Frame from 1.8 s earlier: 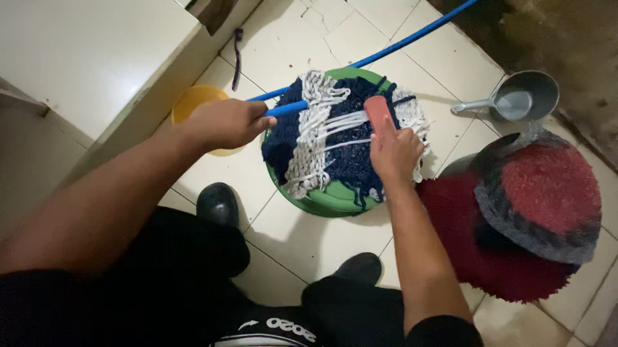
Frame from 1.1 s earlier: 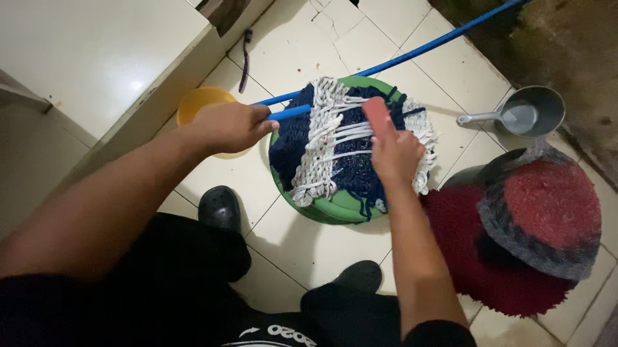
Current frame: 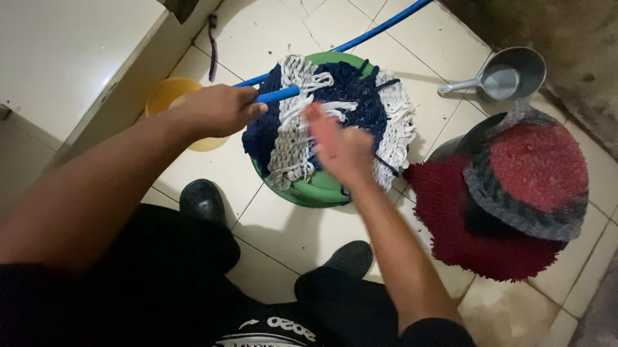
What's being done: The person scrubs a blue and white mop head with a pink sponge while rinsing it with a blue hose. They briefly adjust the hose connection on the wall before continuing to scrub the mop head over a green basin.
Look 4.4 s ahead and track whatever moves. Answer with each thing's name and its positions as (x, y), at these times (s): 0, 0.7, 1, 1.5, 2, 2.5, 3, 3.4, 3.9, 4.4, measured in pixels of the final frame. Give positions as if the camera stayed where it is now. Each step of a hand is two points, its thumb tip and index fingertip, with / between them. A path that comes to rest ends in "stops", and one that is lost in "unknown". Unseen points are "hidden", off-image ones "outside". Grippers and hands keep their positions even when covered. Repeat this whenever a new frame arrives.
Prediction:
pink scrub brush: (323, 127) (332, 119) (304, 128) (304, 123) (361, 109) (297, 125) (282, 130) (376, 100) (314, 106) (284, 120)
blue hose: (275, 95) (276, 99) (275, 102) (271, 102) stops
left hand: (263, 109)/(246, 109) (263, 112)/(248, 112) (264, 115)/(248, 117) (259, 116)/(243, 118) (256, 117)/(240, 118) (256, 116)/(242, 117) (257, 112)/(241, 111) (254, 115)/(239, 117) stops
right hand: (317, 148)/(333, 138) (327, 143)/(338, 120) (307, 151)/(310, 131) (305, 149)/(310, 125) (352, 131)/(365, 106) (305, 142)/(302, 132) (297, 154)/(295, 132) (365, 121)/(378, 101) (322, 131)/(324, 112) (296, 142)/(297, 118)

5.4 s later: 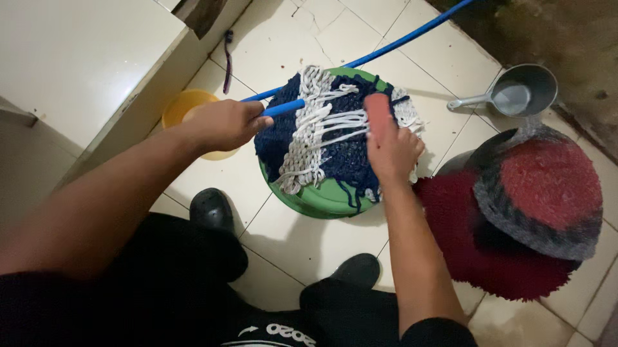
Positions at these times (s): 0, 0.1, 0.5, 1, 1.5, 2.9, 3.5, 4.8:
pink scrub brush: (380, 116) (374, 118) (311, 128) (307, 124) (380, 117) (369, 116) (348, 116) (291, 136)
right hand: (365, 137)/(383, 116) (365, 136)/(381, 120) (322, 153)/(322, 139) (312, 151)/(322, 136) (368, 137)/(387, 118) (361, 136)/(374, 113) (346, 140)/(352, 113) (301, 154)/(302, 139)

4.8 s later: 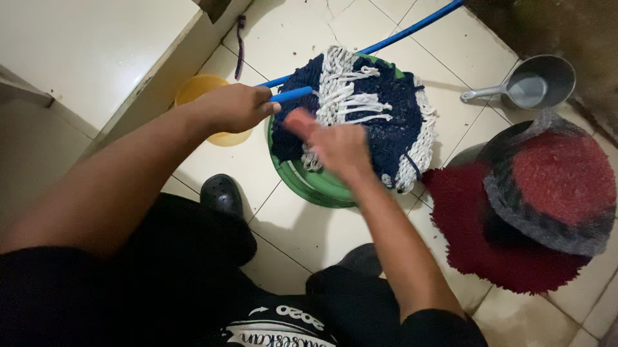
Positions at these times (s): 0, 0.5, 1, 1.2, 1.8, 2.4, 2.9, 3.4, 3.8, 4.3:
pink scrub brush: (303, 125) (312, 120) (373, 104) (317, 118) (383, 111) (376, 109) (364, 111) (322, 124) (407, 114) (351, 113)
blue hose: (289, 94) (287, 96) (285, 95) (288, 94) (285, 97) (284, 104) (278, 107) (291, 104) (301, 96) (297, 95)
left hand: (277, 109)/(264, 107) (276, 108)/(262, 104) (274, 107)/(259, 106) (275, 108)/(260, 109) (275, 110)/(260, 109) (272, 114)/(260, 111) (266, 117)/(254, 112) (277, 116)/(267, 114) (288, 107)/(272, 107) (283, 107)/(265, 107)
right hand: (312, 143)/(314, 128) (321, 146)/(325, 120) (365, 124)/(383, 102) (325, 140)/(336, 121) (373, 129)/(392, 119) (366, 127)/(388, 107) (356, 132)/(373, 114) (329, 143)/(341, 125) (395, 130)/(415, 121) (348, 134)/(361, 121)

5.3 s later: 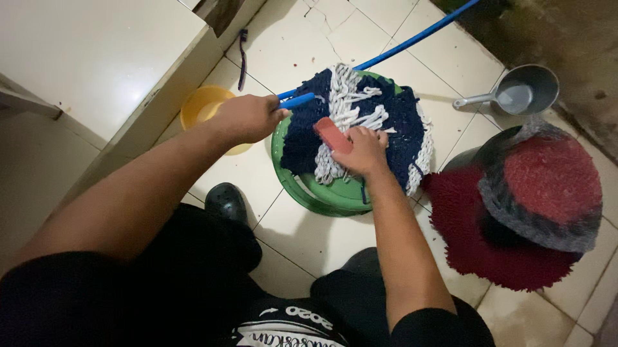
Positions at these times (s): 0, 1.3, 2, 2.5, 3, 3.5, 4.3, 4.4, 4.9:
pink scrub brush: (333, 136) (328, 129) (341, 131) (342, 108) (322, 160) (340, 126) (365, 114) (358, 114) (365, 114)
blue hose: (295, 101) (298, 114) (299, 116) (299, 113) (298, 115) (297, 117) (312, 135) (314, 130) (317, 135)
left hand: (286, 114)/(273, 110) (289, 124)/(275, 123) (289, 126)/(274, 127) (288, 123)/(275, 124) (288, 124)/(276, 125) (288, 127)/(275, 125) (306, 146)/(305, 130) (307, 143)/(308, 125) (309, 146)/(307, 131)
right hand: (335, 154)/(346, 139) (334, 148)/(343, 128) (352, 142)/(354, 131) (338, 125)/(355, 109) (337, 174)/(332, 145) (342, 145)/(353, 129) (356, 132)/(370, 118) (352, 132)/(365, 117) (355, 132)/(371, 115)

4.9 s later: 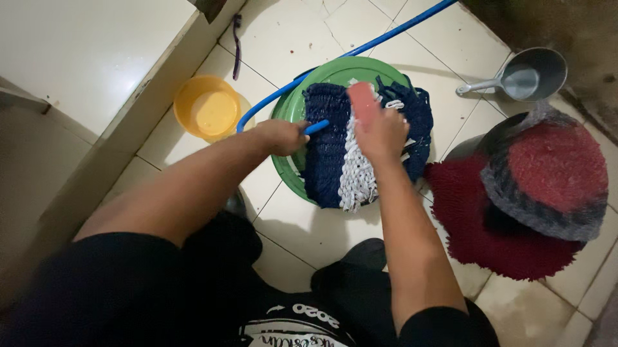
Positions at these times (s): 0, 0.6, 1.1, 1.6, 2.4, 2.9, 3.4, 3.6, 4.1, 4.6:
pink scrub brush: (364, 104) (355, 135) (364, 122) (358, 120) (408, 125) (396, 128) (402, 100) (382, 92) (362, 116) (328, 146)
blue hose: (315, 127) (311, 127) (311, 122) (309, 114) (312, 124) (319, 138) (318, 136) (309, 126) (280, 127) (320, 101)
blue and white mop head: (363, 144) (363, 144) (363, 144) (363, 144) (363, 144) (363, 144) (363, 147) (362, 140) (347, 129) (357, 130)
left hand: (307, 139)/(305, 123) (303, 138)/(304, 121) (305, 134)/(300, 119) (299, 127)/(291, 121) (302, 139)/(302, 118) (299, 157)/(304, 138) (299, 147)/(299, 136) (286, 137)/(283, 128) (253, 145)/(250, 133) (312, 114)/(301, 107)
right hand: (355, 123)/(370, 105) (358, 155)/(369, 146) (360, 137)/(371, 133) (351, 139)/(365, 128) (407, 129)/(410, 130) (389, 144)/(402, 139) (393, 118)/(403, 110) (377, 114)/(389, 100) (362, 136)/(373, 123) (331, 166)/(338, 147)

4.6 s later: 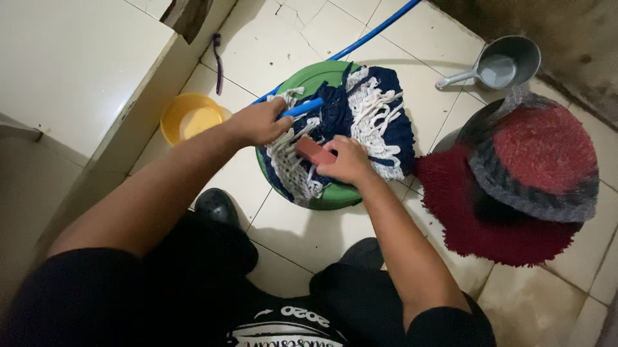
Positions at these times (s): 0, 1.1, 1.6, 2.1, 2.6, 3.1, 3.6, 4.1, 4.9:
pink scrub brush: (315, 151) (367, 115) (378, 113) (345, 115) (344, 124) (395, 120) (371, 124) (351, 123) (377, 109)
blue hose: (300, 108) (312, 106) (311, 107) (308, 110) (323, 92) (343, 108) (340, 101) (341, 94) (353, 78)
left hand: (293, 121)/(283, 115) (303, 118)/(296, 116) (301, 120)/(295, 113) (298, 122)/(293, 111) (311, 107)/(305, 99) (331, 120)/(322, 115) (326, 115)/(315, 110) (326, 110)/(315, 103) (335, 93)/(326, 87)
right hand: (320, 171)/(326, 151) (360, 133)/(370, 118) (363, 126)/(380, 112) (339, 136)/(352, 121) (342, 141)/(356, 122) (389, 134)/(404, 124) (368, 139)/(379, 135) (351, 141)/(364, 134) (375, 120)/(383, 110)

